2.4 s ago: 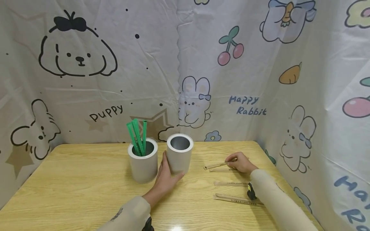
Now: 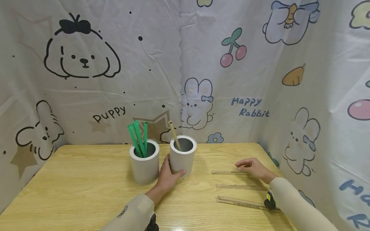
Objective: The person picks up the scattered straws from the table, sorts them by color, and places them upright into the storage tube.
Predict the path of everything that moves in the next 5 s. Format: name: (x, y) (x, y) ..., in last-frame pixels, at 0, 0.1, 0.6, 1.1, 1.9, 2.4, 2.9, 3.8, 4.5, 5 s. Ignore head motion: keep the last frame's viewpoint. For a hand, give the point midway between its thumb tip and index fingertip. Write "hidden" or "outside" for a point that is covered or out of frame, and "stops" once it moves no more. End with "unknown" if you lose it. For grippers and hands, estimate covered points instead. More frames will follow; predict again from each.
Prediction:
brown paper-wrapped straw: (232, 173) (233, 173) (228, 171) (211, 138) (194, 134) (176, 136) stops
brown paper-wrapped straw: (242, 187) (242, 187) (242, 187) (242, 187) (242, 187) (242, 187) (242, 187) (241, 182) (211, 130) (201, 117)
right hand: (233, 165) (234, 168) (228, 168) (208, 136) (197, 132) (218, 153) (240, 172) (234, 176) (209, 128) (199, 116)

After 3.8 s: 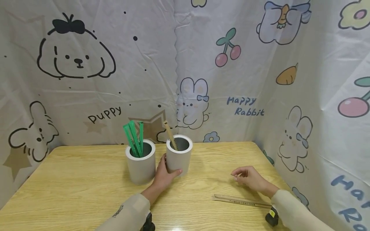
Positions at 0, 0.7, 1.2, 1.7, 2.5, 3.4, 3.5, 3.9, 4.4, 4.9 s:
brown paper-wrapped straw: (236, 180) (207, 129) (197, 116) (174, 135) stops
brown paper-wrapped straw: (243, 200) (243, 200) (243, 200) (243, 200) (243, 200) (243, 198) (243, 198) (240, 186) (211, 148) (193, 118)
right hand: (230, 174) (204, 127) (195, 116) (191, 137) (222, 171) (243, 197) (243, 196) (237, 184) (208, 150) (191, 122)

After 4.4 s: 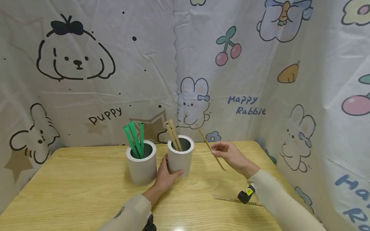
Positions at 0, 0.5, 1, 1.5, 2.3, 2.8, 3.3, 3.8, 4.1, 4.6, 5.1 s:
brown paper-wrapped straw: (212, 149) (194, 118) (184, 124) (177, 134) stops
brown paper-wrapped straw: (239, 201) (239, 201) (239, 201) (239, 201) (239, 201) (246, 201) (246, 201) (237, 188) (221, 171) (201, 131) (194, 112)
right hand: (210, 150) (192, 122) (183, 130) (189, 135) (224, 175) (246, 200) (248, 201) (236, 186) (221, 171) (203, 137) (194, 120)

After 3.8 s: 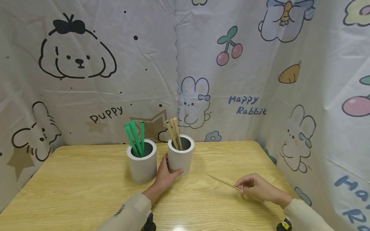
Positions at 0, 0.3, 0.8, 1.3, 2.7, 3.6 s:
brown paper-wrapped straw: (236, 188) (220, 171) (201, 130) (194, 111) (185, 127) (181, 132)
right hand: (235, 186) (220, 170) (203, 137) (194, 120) (186, 136) (186, 136)

